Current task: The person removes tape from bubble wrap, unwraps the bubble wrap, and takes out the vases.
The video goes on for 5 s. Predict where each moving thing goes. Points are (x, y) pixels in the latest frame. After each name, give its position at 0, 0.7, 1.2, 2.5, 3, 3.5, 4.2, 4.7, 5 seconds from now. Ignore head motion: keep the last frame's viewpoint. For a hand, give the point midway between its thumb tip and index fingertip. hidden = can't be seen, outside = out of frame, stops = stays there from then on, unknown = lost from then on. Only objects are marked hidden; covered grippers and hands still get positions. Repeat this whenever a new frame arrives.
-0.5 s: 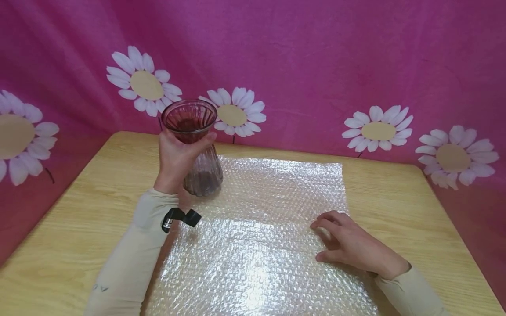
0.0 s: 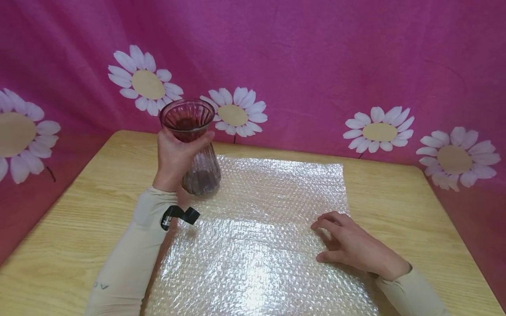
ribbed purple glass vase: (195, 150) (190, 148) (185, 146) (172, 144) (166, 142) (162, 142) (157, 142) stops
left hand: (208, 124) (204, 122) (197, 119) (185, 116) (177, 114) (172, 114) (167, 113) stops

